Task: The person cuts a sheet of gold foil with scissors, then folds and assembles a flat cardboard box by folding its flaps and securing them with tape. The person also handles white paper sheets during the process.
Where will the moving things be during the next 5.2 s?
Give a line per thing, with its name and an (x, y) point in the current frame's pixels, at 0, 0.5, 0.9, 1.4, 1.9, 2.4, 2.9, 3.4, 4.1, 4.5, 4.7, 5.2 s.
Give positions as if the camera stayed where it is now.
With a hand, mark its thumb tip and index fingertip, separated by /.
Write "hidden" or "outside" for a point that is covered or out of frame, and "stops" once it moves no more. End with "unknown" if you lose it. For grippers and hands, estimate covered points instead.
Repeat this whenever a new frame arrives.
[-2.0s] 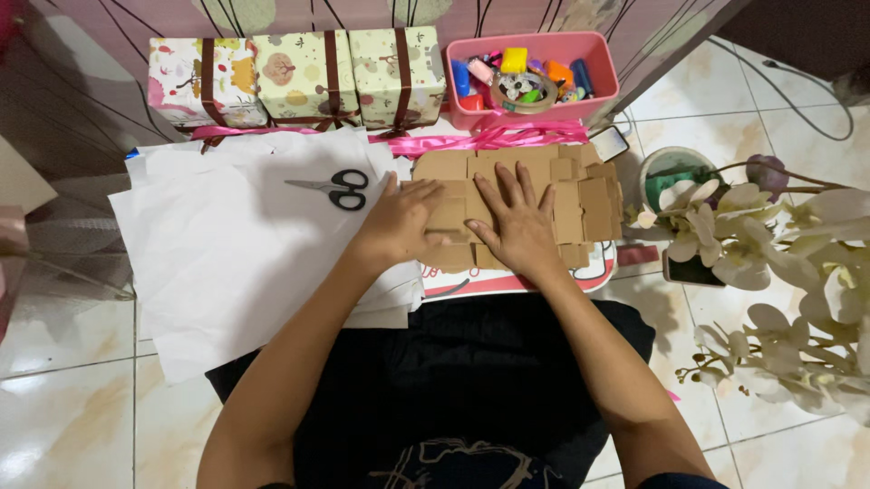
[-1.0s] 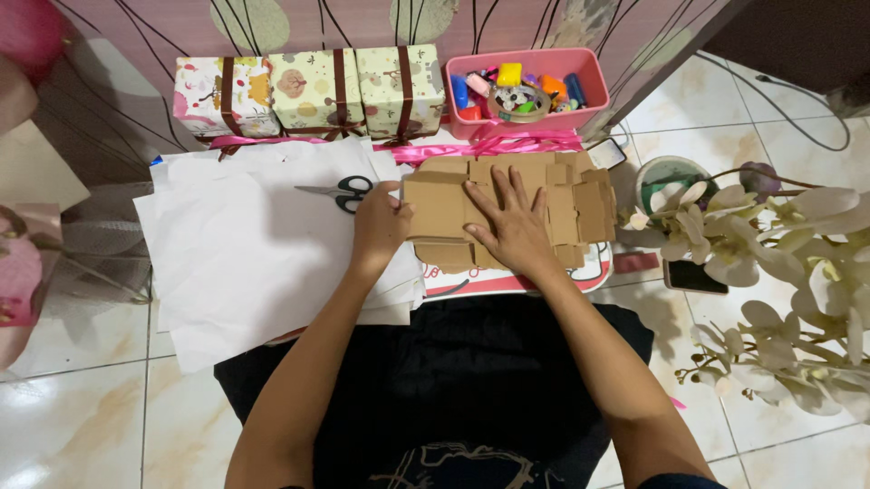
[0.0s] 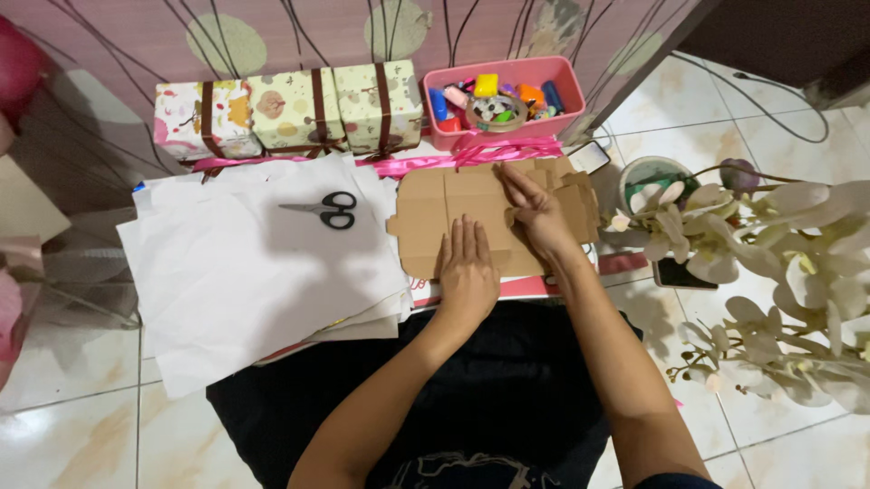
small brown cardboard box: (476, 211) (479, 218) (487, 207) (484, 212) (495, 218) (498, 218) (491, 221) (489, 217) (498, 216) (502, 213) stops
left hand: (491, 264)/(476, 222) (465, 231)/(464, 221) (510, 254)/(504, 205) (421, 236)/(373, 207) (463, 188)/(461, 156) (480, 180)/(476, 177) (477, 188)/(480, 175) (478, 189)/(480, 176) (485, 183)/(486, 174) (488, 176)/(496, 173) (496, 177)/(502, 175) (495, 182)/(503, 175)
right hand: (517, 223)/(504, 169) (498, 232)/(510, 187) (509, 244)/(518, 193) (511, 236)/(531, 169) (531, 208)/(557, 166) (550, 200)/(552, 180) (540, 204)/(543, 186) (505, 272)/(497, 251) (554, 203)/(556, 186) (565, 183)/(552, 162) (543, 183)/(537, 161) (586, 213)/(593, 198)

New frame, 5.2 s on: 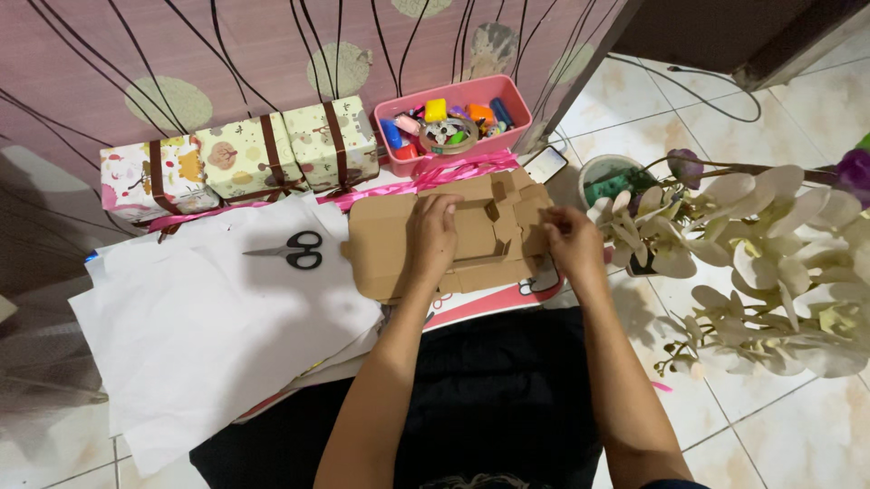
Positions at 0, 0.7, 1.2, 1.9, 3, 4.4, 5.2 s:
small brown cardboard box: (469, 236) (466, 234) (466, 234) (470, 232) (370, 211) (366, 228) (366, 237)
left hand: (452, 207)/(458, 199) (449, 210)/(456, 196) (446, 219)/(456, 196) (446, 218)/(457, 196) (372, 248)/(339, 219) (335, 234)/(327, 227) (335, 236)/(330, 233)
right hand: (546, 224)/(551, 209) (514, 224)/(513, 227) (489, 238)/(486, 226) (495, 214)/(495, 190) (435, 232)/(448, 226) (398, 223)/(408, 206) (409, 276)/(408, 271)

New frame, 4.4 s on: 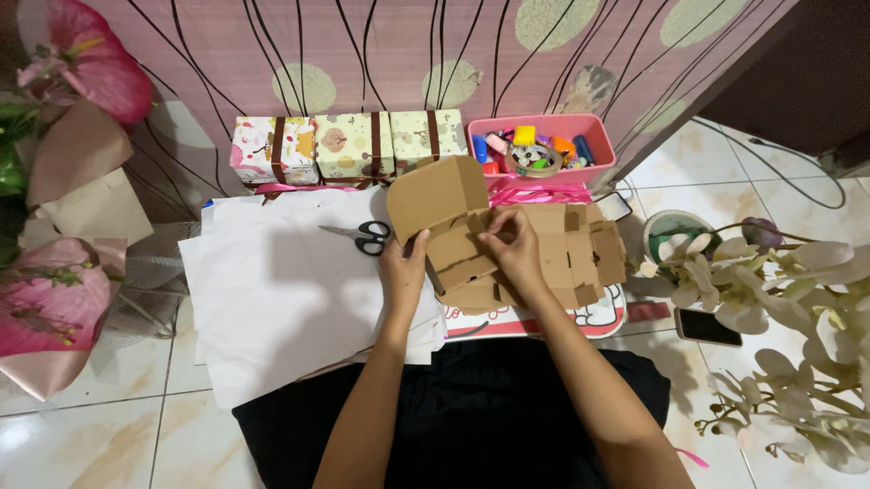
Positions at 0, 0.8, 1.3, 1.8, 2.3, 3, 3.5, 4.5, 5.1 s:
left hand: (425, 232)/(418, 225) (426, 234)/(419, 231) (421, 235)/(418, 239) (441, 245)/(407, 212) (428, 236)/(416, 219) (418, 240)/(422, 213) (439, 244)/(420, 207) (429, 238)/(413, 208) (433, 243)/(417, 211)
right hand: (479, 235)/(492, 221) (482, 285)/(482, 280) (478, 283)/(485, 275) (473, 282)/(477, 268) (472, 282)/(477, 270) (469, 273)/(482, 243) (468, 268)/(473, 261) (519, 217)/(515, 220) (489, 142)/(510, 141)

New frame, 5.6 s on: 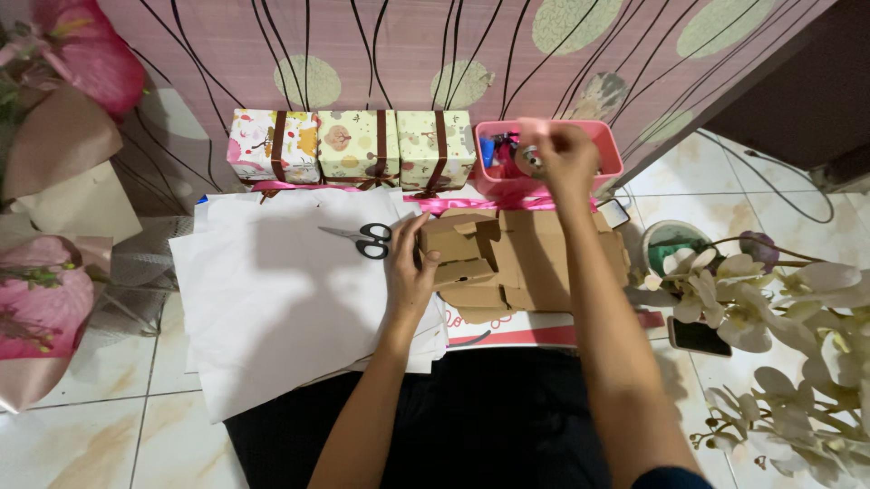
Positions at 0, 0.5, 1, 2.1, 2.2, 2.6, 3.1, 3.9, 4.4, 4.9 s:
roll of clear tape: (531, 160) (531, 160) (531, 160) (582, 158) (566, 196) (534, 242) stops
small pale pink toy: (533, 129) (456, 264) (443, 247) stops
small black and white panda toy: (547, 162) (547, 162) (547, 162) (547, 162) (547, 162) (547, 162) (532, 160) (488, 266) (462, 249) (462, 249)
right hand: (539, 132)/(546, 135) (466, 271)/(469, 261) (459, 277)/(452, 267) (598, 183)/(598, 178) (591, 222)/(590, 214) (567, 221)/(565, 216) (537, 178)/(533, 156) (503, 263)/(506, 261) (483, 264)/(483, 257) (471, 283)/(469, 276)

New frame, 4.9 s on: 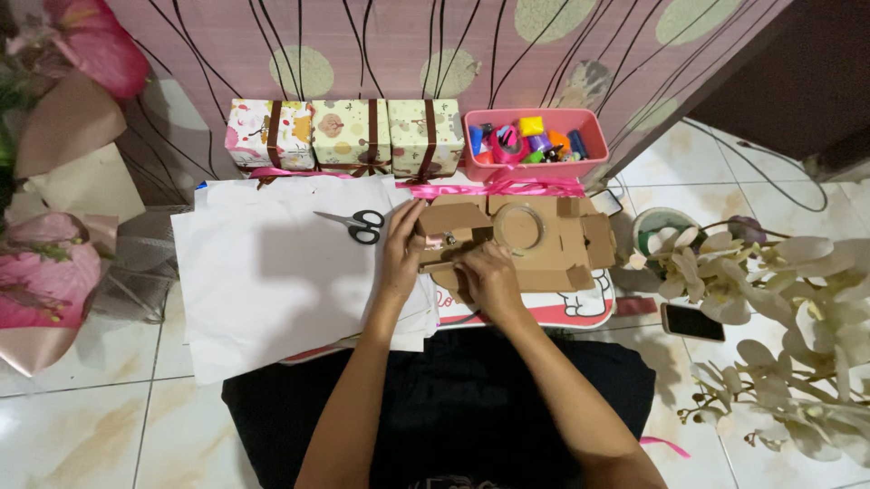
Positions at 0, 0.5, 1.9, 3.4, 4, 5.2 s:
left hand: (421, 234)/(421, 201) (435, 274)/(422, 207) (436, 268)/(417, 204) (433, 263)/(429, 217) (434, 261)/(428, 215) (443, 254)/(441, 231)
right hand: (459, 267)/(457, 260) (462, 265)/(463, 261) (489, 252)/(484, 219) (471, 260)/(464, 236) (471, 254)/(456, 236) (464, 259)/(465, 245)

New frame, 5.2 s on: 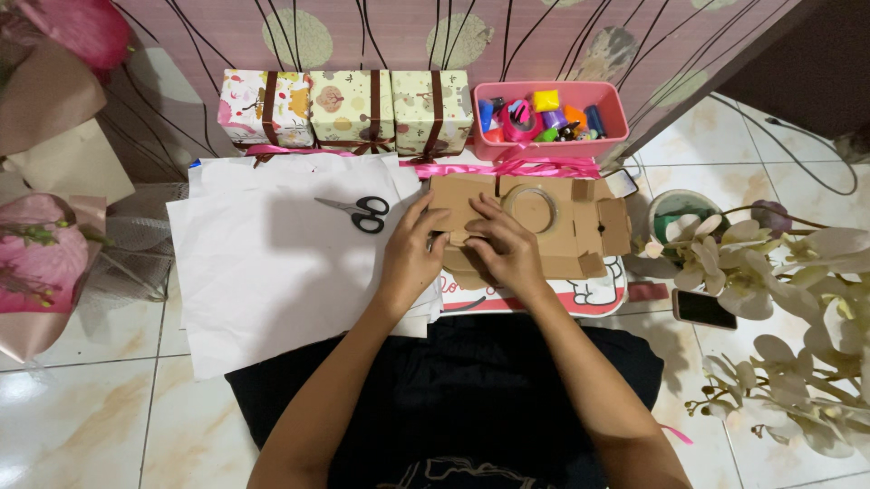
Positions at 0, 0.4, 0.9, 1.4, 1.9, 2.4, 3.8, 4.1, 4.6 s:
left hand: (448, 236)/(446, 212) (448, 236)/(445, 213) (444, 240)/(447, 214) (446, 242)/(444, 219) (445, 239)/(444, 231) (449, 243)/(448, 234) (446, 237)/(445, 229) stops

